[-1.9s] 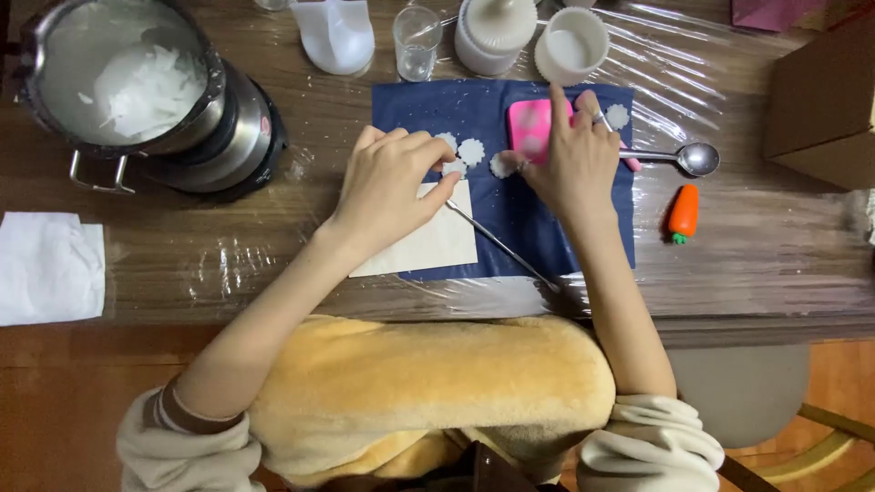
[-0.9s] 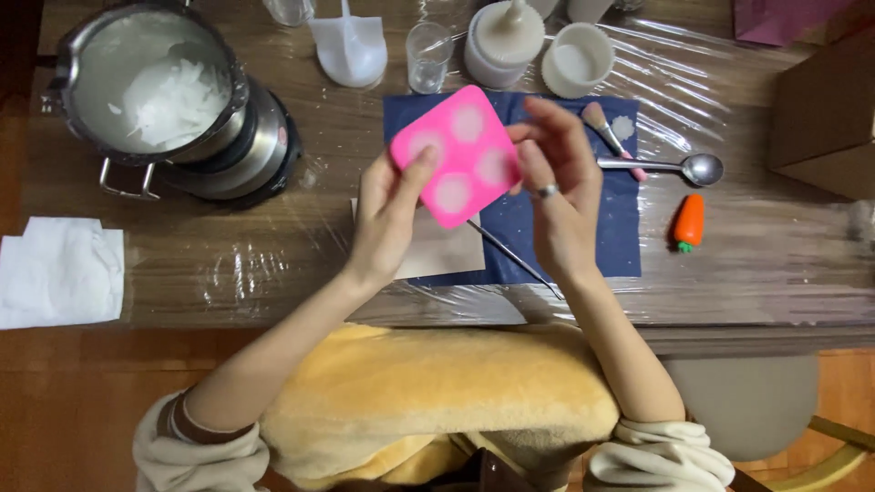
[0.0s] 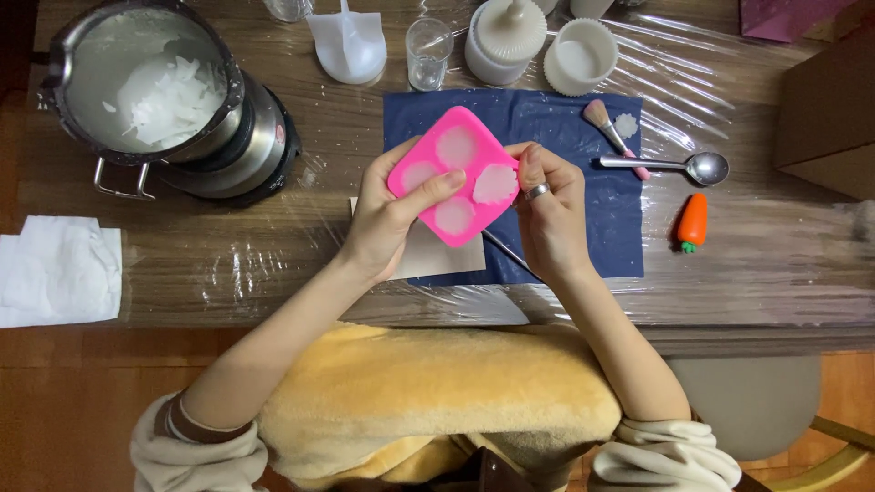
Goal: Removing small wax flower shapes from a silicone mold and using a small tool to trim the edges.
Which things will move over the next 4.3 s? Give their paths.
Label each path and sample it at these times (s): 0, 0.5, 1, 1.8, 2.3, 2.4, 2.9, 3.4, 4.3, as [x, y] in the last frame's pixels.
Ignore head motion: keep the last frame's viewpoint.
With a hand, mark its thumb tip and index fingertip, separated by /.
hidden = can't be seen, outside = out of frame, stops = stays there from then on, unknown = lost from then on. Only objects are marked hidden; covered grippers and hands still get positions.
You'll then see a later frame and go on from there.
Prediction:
pink silicone mold: [454, 176] [440, 179] [443, 191] [471, 157] [460, 191] [460, 194] [435, 169] [386, 131] [441, 176]
white wax flower: [495, 183] [464, 165] [463, 177] [468, 146] [470, 176] [471, 178] [512, 147] [458, 203] hidden
white wax flower: [454, 213] [468, 203] [470, 214] hidden hidden hidden [459, 166] [403, 105] [463, 166]
white wax flower: [420, 179] [426, 210] [425, 219] hidden hidden hidden [443, 200] [418, 148] hidden
white wax flower: [455, 146] [407, 171] hidden hidden hidden hidden [409, 187] [379, 162] hidden
left hand: [463, 176]/[456, 150] [447, 161]/[432, 141] [430, 153]/[438, 164] [444, 158]/[442, 141] [448, 158]/[460, 185] [446, 156]/[457, 187] [401, 126]/[419, 147] [369, 114]/[358, 107] [438, 153]/[426, 145]
right hand: [529, 143]/[484, 163] [483, 170]/[481, 164] [496, 163]/[475, 184] [468, 185]/[495, 134] [453, 193]/[479, 148] [455, 193]/[481, 150] [533, 132]/[502, 150] [449, 200]/[454, 199] [449, 185]/[465, 143]

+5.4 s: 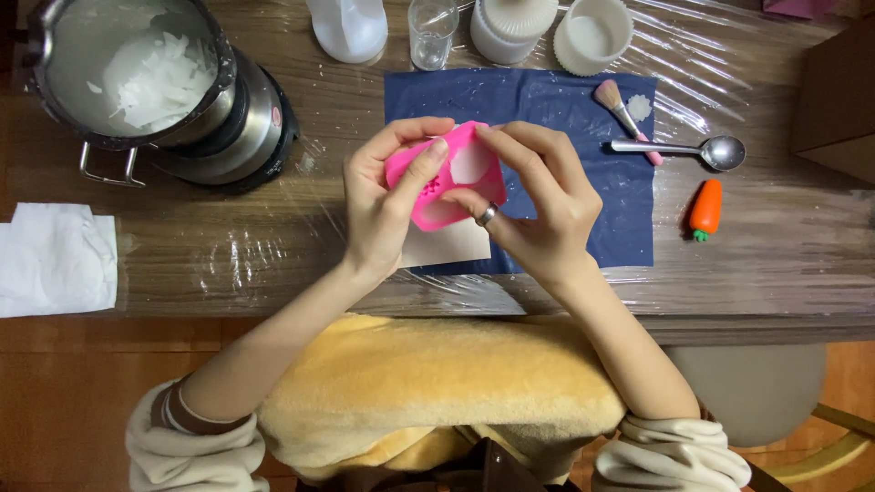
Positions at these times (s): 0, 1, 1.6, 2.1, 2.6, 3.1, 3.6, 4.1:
pink silicone mold: [446, 175] [464, 203] [462, 207] [476, 165] [459, 162] [382, 116] [393, 136] [426, 136]
white wax flower: [469, 163] [466, 185] [457, 181] [474, 156] [478, 159] [439, 203] [437, 200] hidden
white wax flower: hidden [501, 207] [500, 207] [463, 165] [427, 124] [394, 86] [386, 107] [421, 108]
white wax flower: [437, 210] [469, 240] [470, 242] [450, 202] [431, 164] [413, 129] [412, 149] [457, 135]
left hand: [441, 143]/[448, 122] [449, 137]/[469, 144] [438, 140]/[446, 136] [438, 138]/[422, 126] [428, 131]/[410, 129] [317, 106]/[323, 102] [336, 101]/[356, 109] [395, 116]/[400, 94]
right hand: [451, 180]/[482, 126] [504, 153]/[487, 190] [497, 147]/[477, 180] [445, 177]/[486, 125] [456, 172]/[486, 134] [468, 214]/[432, 183] [446, 201]/[453, 185] [513, 154]/[496, 143]

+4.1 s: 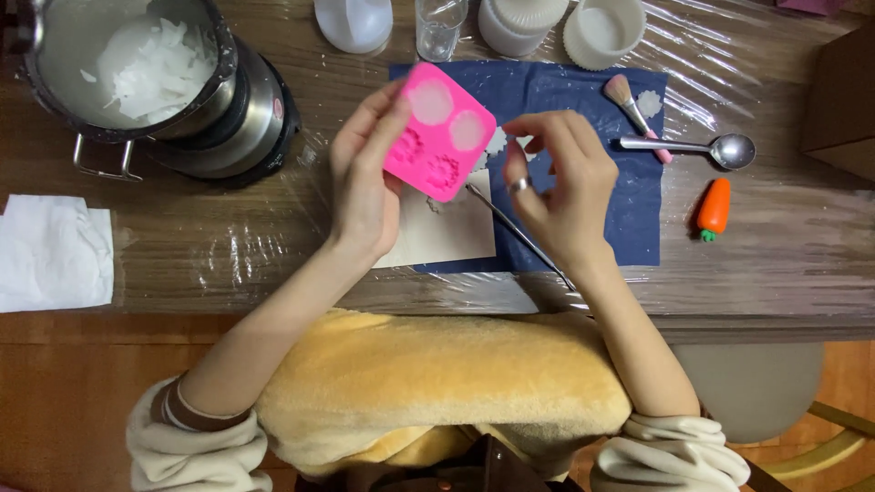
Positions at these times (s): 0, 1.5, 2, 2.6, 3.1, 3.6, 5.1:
pink silicone mold: [435, 131] [455, 169] [453, 171] [460, 166] [428, 149] [406, 130] [460, 172]
white wax flower: [431, 102] [474, 164] [469, 159] [476, 144] [516, 133] [478, 169] hidden
white wax flower: [468, 131] hidden hidden hidden [453, 136] [422, 103] [477, 156]
left hand: [405, 111]/[408, 87] [449, 132]/[467, 153] [441, 128]/[463, 136] [432, 124]/[434, 115] [380, 102]/[392, 98] [388, 98]/[379, 95] [449, 139]/[453, 129]
right hand: [525, 151]/[508, 140] [492, 158]/[483, 132] [469, 164]/[477, 133] [494, 155]/[485, 137] [536, 126]/[520, 141] [484, 160]/[485, 166] [468, 173]/[493, 117]

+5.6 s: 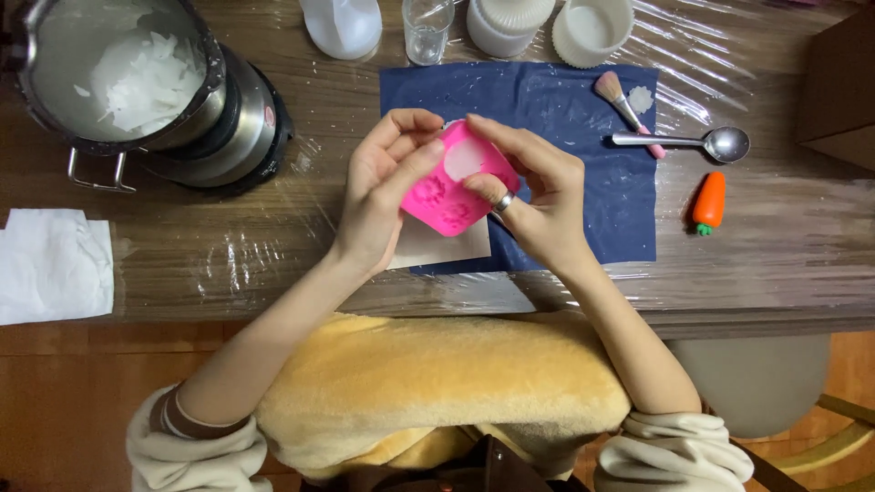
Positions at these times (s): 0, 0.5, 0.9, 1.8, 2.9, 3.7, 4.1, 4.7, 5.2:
pink silicone mold: [457, 179] [468, 198] [472, 204] [472, 174] [439, 150] [436, 164] [406, 133] [429, 129] [478, 188]
white wax flower: [463, 161] [464, 177] [468, 181] [452, 163] [492, 139] [508, 157] [477, 169] hidden hidden
left hand: [440, 146]/[439, 126] [449, 148]/[461, 158] [451, 145]/[469, 156] [422, 131]/[440, 156] [392, 100]/[418, 121] [437, 137]/[421, 100] [400, 116]/[390, 81] [352, 96]/[425, 59] [393, 122]/[480, 86]
right hand: [460, 178]/[474, 116] [498, 151]/[488, 131] [511, 149]/[495, 139] [495, 171]/[508, 141] [502, 142]/[483, 116] [491, 160]/[490, 157] [470, 173]/[476, 157] [505, 140]/[512, 93] [445, 255]/[500, 127]

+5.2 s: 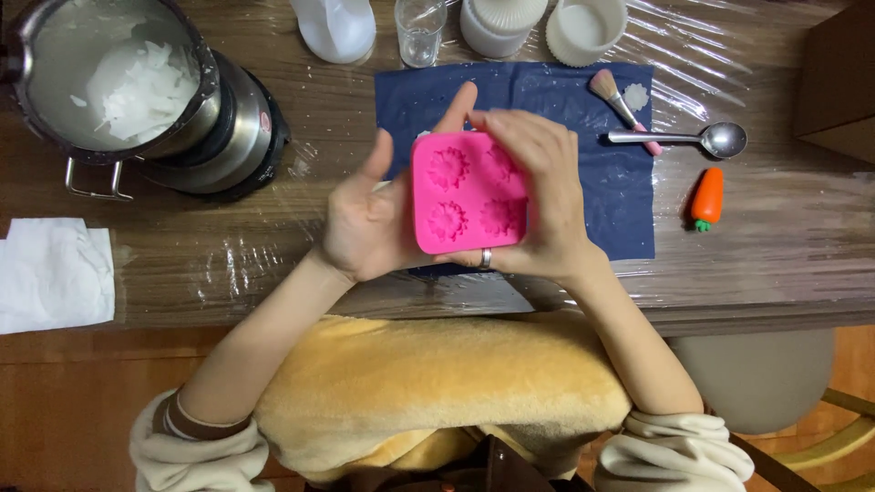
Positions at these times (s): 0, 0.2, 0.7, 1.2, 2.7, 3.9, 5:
pink silicone mold: [469, 191] [473, 199] [437, 188] [448, 189] [541, 96] stops
white wax flower: hidden hidden hidden hidden [465, 176] [462, 170] [450, 165]
left hand: [383, 127]/[470, 89] [416, 157]/[479, 97] [472, 194]/[466, 139] [476, 203]/[471, 181] [468, 192]/[452, 168] [466, 195]/[467, 151] [463, 192]/[458, 140]
right hand: [439, 258]/[490, 130] [437, 271]/[500, 149] [426, 231]/[447, 129] [453, 241]/[476, 112] [576, 117]/[603, 87] outside outside

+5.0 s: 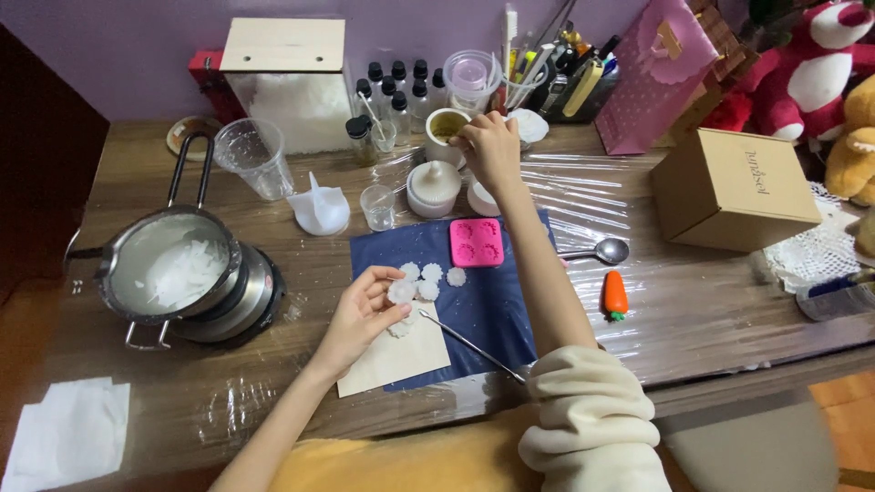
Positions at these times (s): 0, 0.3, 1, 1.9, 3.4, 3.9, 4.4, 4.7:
white wax flower: [401, 291] [380, 283] [392, 263] hidden hidden hidden hidden hidden
thin wooden board: [394, 350] [394, 350] [394, 350] [396, 340] [298, 331] [296, 352] [252, 386] [64, 445]
small flat metal blade: hidden [478, 135] [425, 248] [404, 280] [436, 232] [445, 237] stops
left hand: [412, 308]/[405, 274] [377, 283]/[381, 263] [388, 264]/[391, 249] [393, 375]/[357, 303] [378, 254]/[392, 240] [317, 394]/[289, 317] [286, 433]/[238, 363] [107, 463]/[9, 469]
right hand: [454, 141]/[461, 140] [485, 127]/[483, 133] [428, 264]/[425, 254] [415, 275]/[420, 288] [460, 221]/[459, 224] [463, 230]/[463, 232] [464, 225]/[468, 226] [461, 230]/[464, 232]

